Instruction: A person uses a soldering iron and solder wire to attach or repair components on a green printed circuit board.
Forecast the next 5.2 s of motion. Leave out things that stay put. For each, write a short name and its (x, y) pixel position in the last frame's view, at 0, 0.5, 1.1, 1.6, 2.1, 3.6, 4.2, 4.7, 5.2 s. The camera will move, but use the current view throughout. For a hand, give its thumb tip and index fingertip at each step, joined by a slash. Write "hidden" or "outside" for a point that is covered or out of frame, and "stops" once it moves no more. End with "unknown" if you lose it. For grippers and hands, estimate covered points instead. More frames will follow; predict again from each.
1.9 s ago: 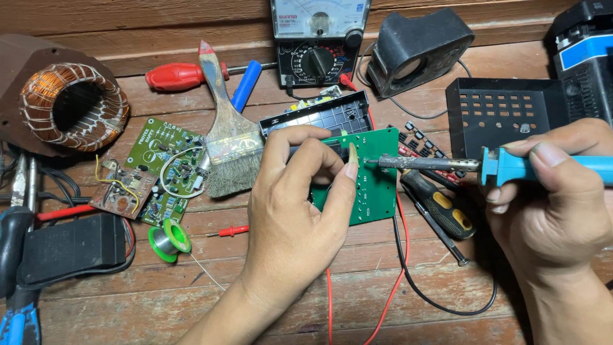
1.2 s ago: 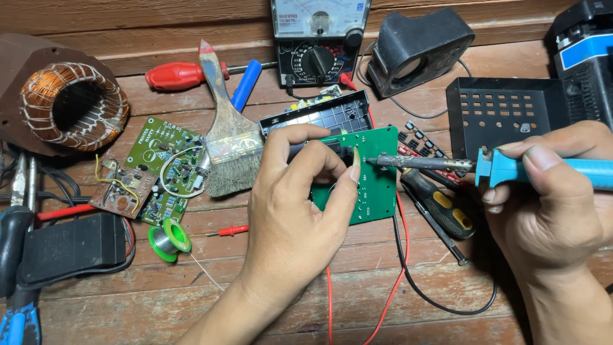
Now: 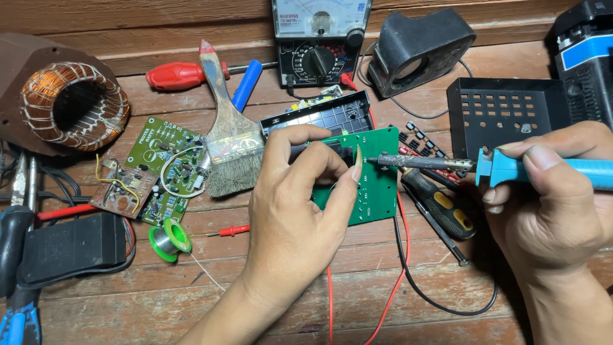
blue soldering iron: (504, 169) (502, 170) (523, 163) (512, 150) (436, 164) (546, 135) (512, 162) (514, 144) (502, 152)
dark green circuit board: (361, 177) (361, 177) (361, 178) (365, 179) (368, 177) (358, 171) (350, 157) (355, 159) (349, 165)
thin solder wire: (211, 275) (211, 275) (211, 276) (212, 276) (211, 276) (203, 272) (204, 261) (203, 266) (200, 274)
left hand: (350, 170)/(339, 186) (350, 170)/(339, 186) (348, 169)/(337, 187) (355, 172)/(349, 178) (366, 181)/(367, 183) (344, 166)/(333, 175) (334, 154)/(328, 167) stops
right hand: (535, 158)/(516, 158) (532, 159)/(513, 158) (562, 150)/(530, 149) (495, 198)/(501, 167) (402, 190)/(420, 175) (612, 98)/(553, 124) (535, 161)/(530, 149) (530, 132)/(525, 141) (520, 134)/(514, 142)

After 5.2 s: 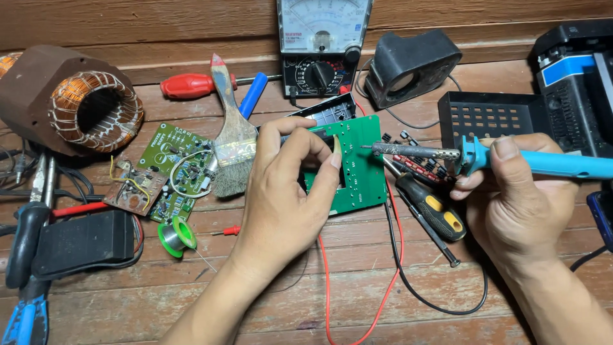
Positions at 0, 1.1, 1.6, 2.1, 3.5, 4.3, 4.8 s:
blue soldering iron: (487, 157) (471, 170) (469, 172) (466, 173) (465, 174) (475, 179) (473, 180)
left hand: (334, 154)/(325, 168) (331, 157)/(323, 165) (332, 156)/(324, 167) (331, 156)/(323, 166) (329, 154)/(321, 164) (336, 166)/(330, 171) (338, 166)/(329, 171)
right hand: (501, 141)/(497, 148) (481, 160)/(484, 169) (478, 162)/(488, 171) (473, 165)/(480, 171) (476, 168)/(483, 170) (487, 170)/(495, 176) (481, 171)/(491, 175)

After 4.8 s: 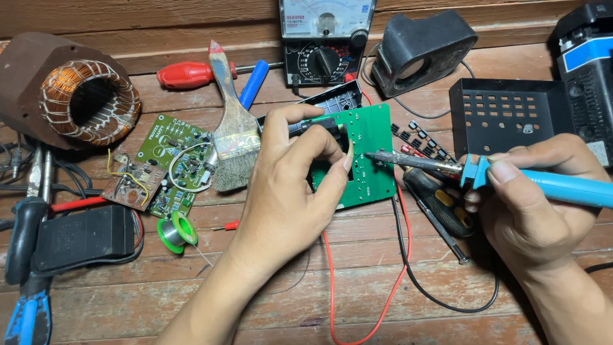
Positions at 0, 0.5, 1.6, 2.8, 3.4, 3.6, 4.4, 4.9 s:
blue soldering iron: (487, 173) (486, 173) (484, 175) (500, 170) (495, 173) (493, 175) (489, 175) (485, 175)
left hand: (343, 160)/(333, 165) (342, 161)/(333, 166) (342, 160)/(334, 166) (350, 169)/(343, 174) (341, 158)/(333, 163) stops
right hand: (495, 164)/(506, 168) (495, 165)/(505, 167) (493, 167)/(504, 164) (514, 161)/(522, 161) (510, 164)/(514, 163) (507, 164)/(511, 165) (505, 166)/(511, 166) (498, 166)/(509, 166)

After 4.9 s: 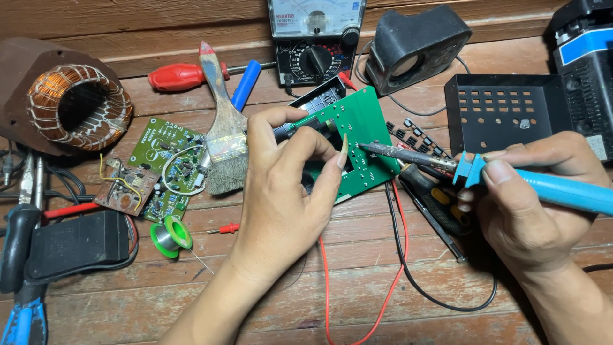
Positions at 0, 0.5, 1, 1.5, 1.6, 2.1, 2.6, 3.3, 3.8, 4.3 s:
right hand: (494, 163)/(505, 163) (491, 163)/(501, 163) (489, 162)/(502, 162) (492, 163)/(502, 163) (494, 162)/(503, 164) (507, 160)/(517, 164) (502, 160)/(511, 163) (497, 161)/(504, 163) (494, 161)/(502, 161) (490, 162)/(502, 162)

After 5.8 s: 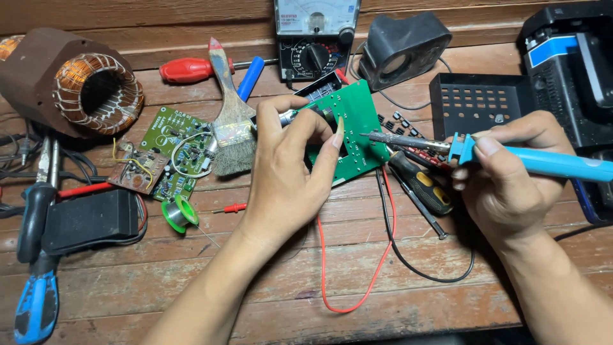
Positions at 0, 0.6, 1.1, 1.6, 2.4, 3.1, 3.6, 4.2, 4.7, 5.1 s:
left hand: (335, 136)/(324, 145) (344, 149)/(337, 151) (344, 147)/(336, 151) (342, 147)/(335, 150) (341, 145)/(333, 149) (345, 154)/(339, 157) stops
right hand: (483, 141)/(488, 143) (480, 144)/(484, 148) (477, 145)/(483, 147) (473, 144)/(480, 146) (493, 145)/(501, 146) (487, 145)/(495, 146) (478, 146)/(487, 146) stops

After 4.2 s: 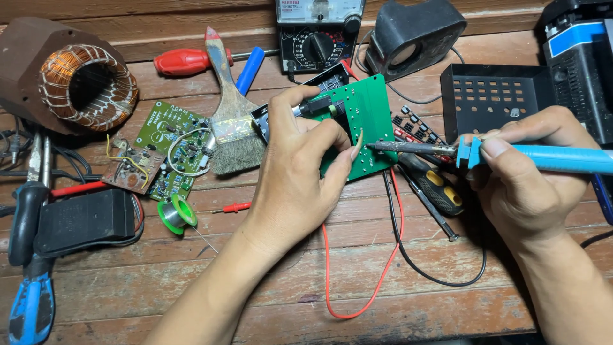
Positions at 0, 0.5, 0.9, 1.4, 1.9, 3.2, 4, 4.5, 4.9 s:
blue soldering iron: (481, 154) (481, 153) (482, 151) (482, 151) (482, 151) (515, 143) (504, 135) (449, 146) (466, 134)
dark green circuit board: (354, 128) (355, 129) (355, 128) (354, 128) (355, 128) (352, 142) (353, 123) stops
thin solder wire: (207, 241) (208, 240) (207, 240) (207, 240) (208, 240) (209, 242) (382, 155) (402, 176) (408, 167)
left hand: (350, 149)/(343, 152) (352, 149)/(342, 152) (351, 148)/(343, 152) (351, 149)/(343, 152) (352, 150)/(343, 152) (322, 120)/(316, 134) (366, 153)/(364, 160) (388, 177)/(382, 175) (386, 175)/(379, 174)
right hand: (491, 141)/(500, 139) (491, 139)/(500, 139) (491, 136)/(500, 142) (491, 136)/(497, 140) (490, 137)/(499, 141) (530, 135)/(535, 135) (480, 179)/(489, 152) (417, 180)/(437, 161) (422, 164)/(456, 152)

